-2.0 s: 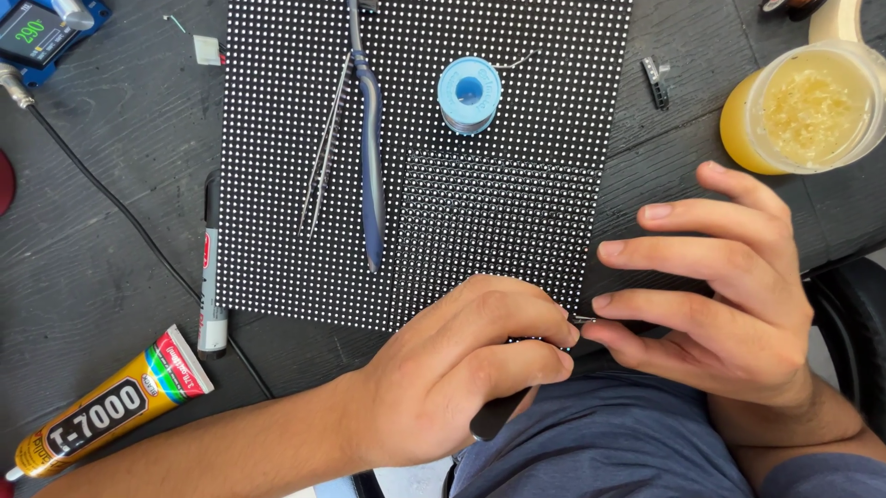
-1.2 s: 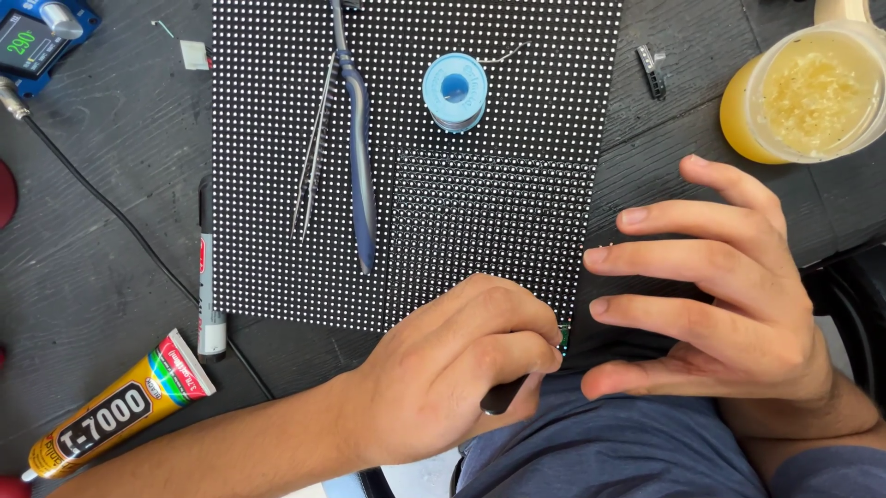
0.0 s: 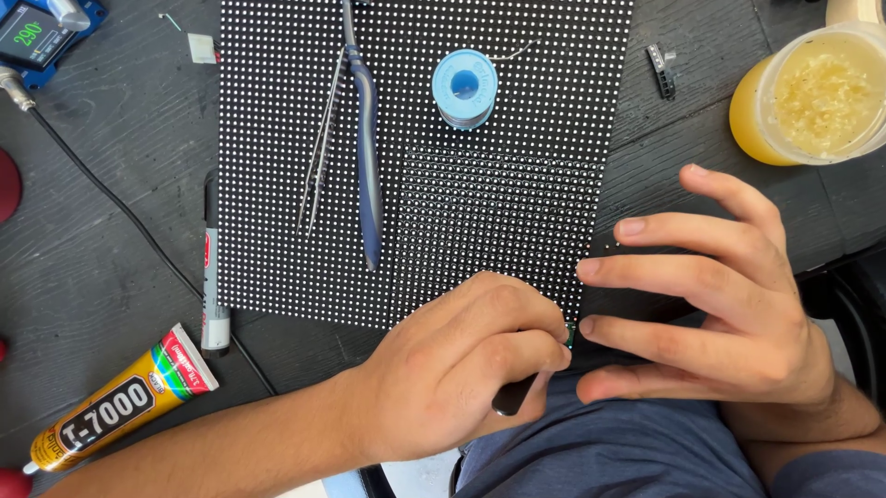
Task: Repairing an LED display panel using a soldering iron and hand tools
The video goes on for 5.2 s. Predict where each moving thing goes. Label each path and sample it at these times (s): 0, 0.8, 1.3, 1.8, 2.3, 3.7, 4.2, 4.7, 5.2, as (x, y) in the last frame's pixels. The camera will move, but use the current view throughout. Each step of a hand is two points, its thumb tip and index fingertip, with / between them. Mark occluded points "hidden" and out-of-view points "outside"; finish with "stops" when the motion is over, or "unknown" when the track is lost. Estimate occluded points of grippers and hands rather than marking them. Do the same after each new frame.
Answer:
black curved tweezers: (525, 380) (527, 381) (345, 90) outside outside hidden hidden hidden hidden
left hand: (556, 352)/(557, 353) (558, 352)/(558, 351) (524, 398)/(528, 369) outside outside unknown
right hand: (579, 395)/(585, 330) (581, 397)/(589, 330) (585, 425)/(607, 353) (613, 472)/(632, 396) outside/(653, 424) unknown

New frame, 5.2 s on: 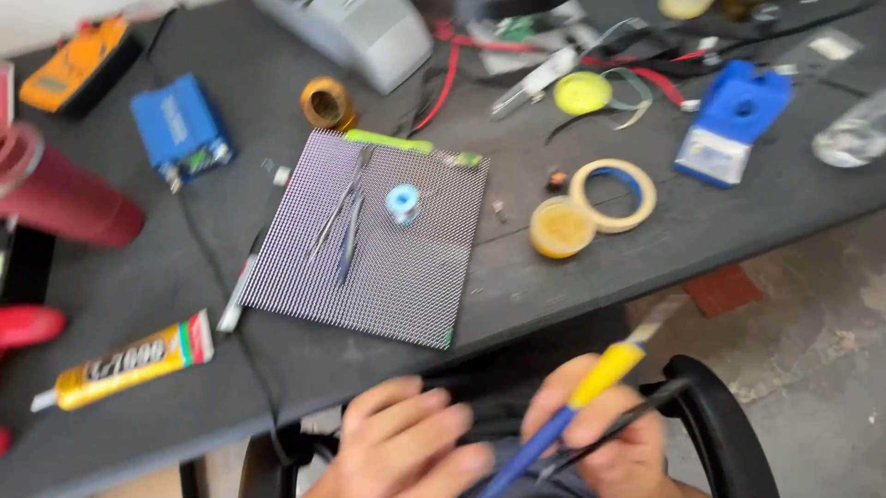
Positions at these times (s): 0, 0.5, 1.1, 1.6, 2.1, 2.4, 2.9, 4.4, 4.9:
black curved tweezers: (616, 426) (546, 440) (551, 332) (525, 319) (525, 323) (531, 321) (552, 281) hidden (532, 259)
blue and yellow soldering iron: (570, 412) (466, 415) (53, 407) (304, 293) (316, 282) (321, 284) (313, 277) (201, 344) (268, 286)
light blue spool of solder wire: (403, 203) (403, 203) (403, 203) (403, 203) (403, 203) (403, 203) (403, 203) (477, 241) (491, 332)
left hand: (465, 465)/(467, 447) (446, 462)/(462, 402) outside (309, 339)/(300, 321) (320, 331)/(315, 324) (320, 331)/(316, 325) (310, 321)/(309, 314) (257, 347)/(261, 337) (286, 313)/(292, 312)
right hand: (596, 452)/(578, 437) (514, 462)/(496, 446) (510, 334)/(507, 322) (474, 308)/(473, 297) (471, 308)/(475, 298) (480, 308)/(483, 298) (527, 276)/(529, 272) (424, 255)/(428, 224) (465, 326)/(461, 315)

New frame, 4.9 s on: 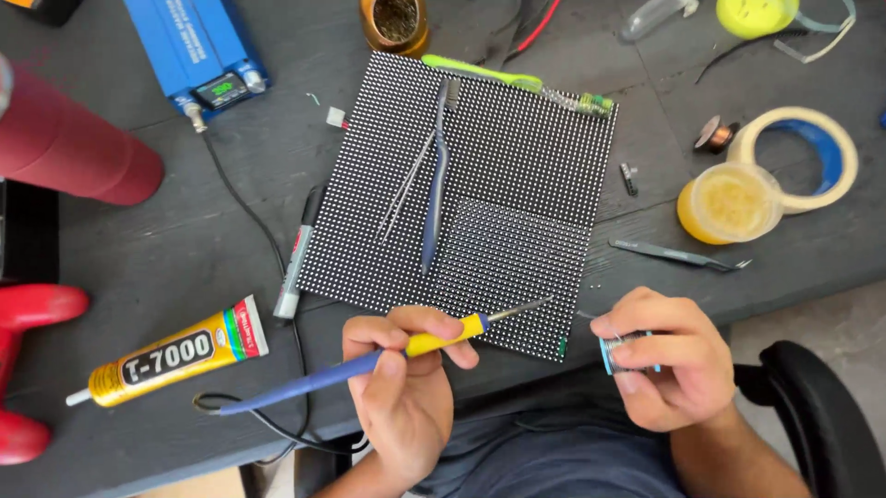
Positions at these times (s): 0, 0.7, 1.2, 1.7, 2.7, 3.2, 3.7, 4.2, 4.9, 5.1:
blue and yellow soldering iron: (395, 354) (424, 352) (434, 353) (435, 353) (436, 352) (435, 352) (435, 352) (435, 354) (452, 380) (452, 377)
light blue spool of solder wire: (630, 353) (655, 374) (657, 385) (656, 388) (654, 390) (653, 390) (653, 391) (663, 388) (542, 138) (556, 123)
left hand: (391, 354)/(398, 349) (417, 357)/(425, 349) (428, 356)/(436, 352) (427, 355)/(439, 351) (430, 358)/(439, 350) (429, 358)/(440, 350) (429, 358)/(441, 350) (429, 361)/(439, 352) (446, 384)/(465, 362) unknown
right hand: (624, 365)/(623, 354) (613, 337)/(635, 330) (619, 340)/(650, 340) (618, 337)/(646, 343) (620, 338)/(645, 345) (617, 338)/(644, 346) (618, 338)/(643, 345) (628, 337)/(647, 339) (549, 157)/(569, 120) (588, 159)/(609, 100)

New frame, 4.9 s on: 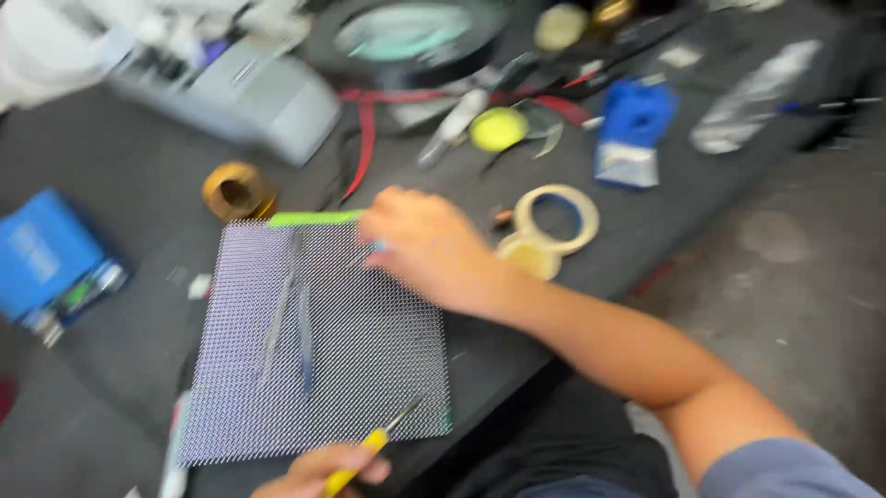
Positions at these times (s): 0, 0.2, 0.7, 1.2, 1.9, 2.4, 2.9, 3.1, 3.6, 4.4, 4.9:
black curved tweezers: (498, 300) (503, 302) (513, 305) (508, 302) (514, 312) (490, 350) (517, 364) (518, 363) (504, 355) (505, 380) (504, 385)
blue and yellow soldering iron: (339, 480) (340, 478) (342, 473) (343, 469) (301, 477) (323, 436) (322, 430) (348, 443) (350, 435) (368, 458) (373, 455)
right hand: (368, 266)/(367, 239) (387, 261)/(382, 222) (537, 310)/(537, 299) (522, 311)/(522, 300) (512, 327)/(498, 315) (481, 359)/(464, 337) (475, 369)/(481, 367) (486, 373)/(487, 366) (477, 362)/(470, 346) (474, 387)/(467, 374) (467, 390)/(464, 379)

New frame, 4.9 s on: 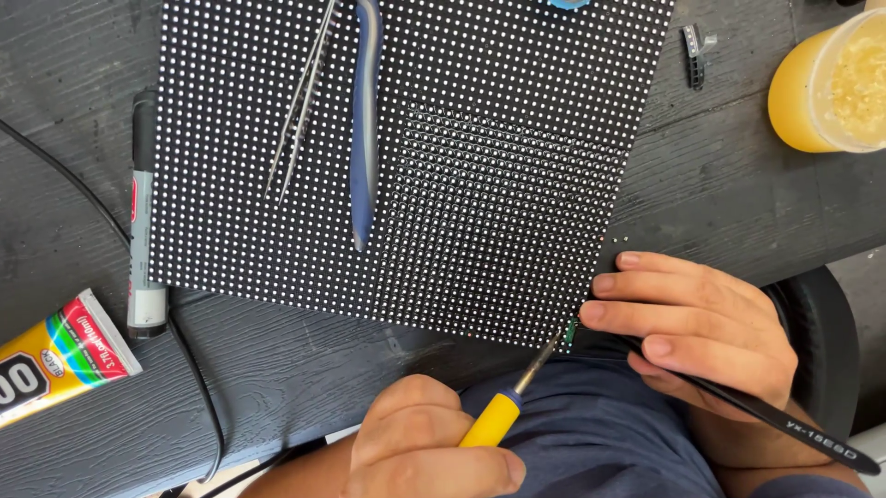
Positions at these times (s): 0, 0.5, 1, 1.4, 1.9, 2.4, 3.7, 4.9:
blue and yellow soldering iron: (468, 457) (471, 456) (473, 457) (475, 457) (486, 457) (486, 448) (507, 444) (514, 444)
left hand: (485, 455)/(516, 469) (489, 455)/(514, 470) (486, 455)/(517, 474) (492, 457)/(517, 472) (498, 462)/(538, 462) (506, 455)/(533, 456) (525, 444)/(551, 453) (536, 439)/(557, 451)
right hand: (638, 360)/(649, 350) (636, 365)/(649, 352) (638, 364)/(647, 353) (637, 360)/(650, 354) (656, 358)/(675, 347) (637, 361)/(654, 344) stops

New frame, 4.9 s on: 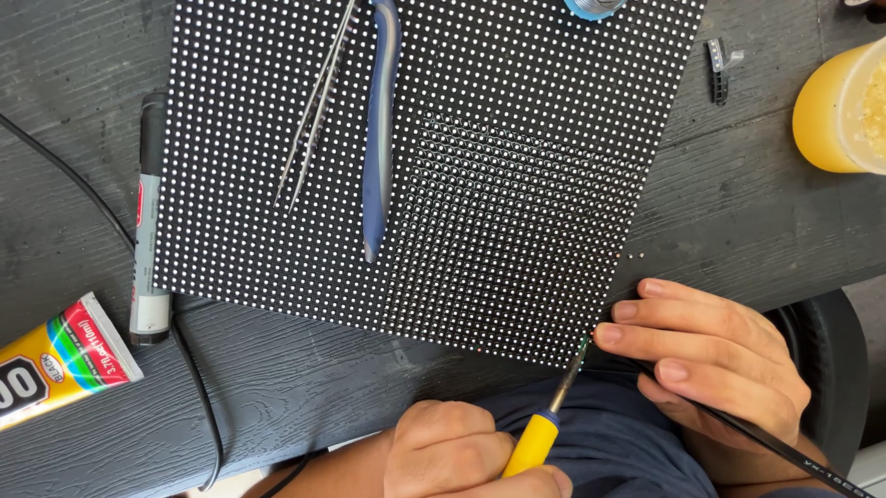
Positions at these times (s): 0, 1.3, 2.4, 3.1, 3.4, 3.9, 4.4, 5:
black curved tweezers: (741, 423) (743, 424) (737, 421) (725, 415) stops
left hand: (542, 463)/(563, 476) (551, 442)/(570, 469) (541, 450)/(558, 472) (546, 432)/(563, 478) (543, 435)/(564, 478) (536, 433)/(561, 480) stops
right hand: (648, 381)/(665, 373) (655, 381)/(665, 370) (655, 391)/(667, 376) (645, 381)/(646, 366) stops

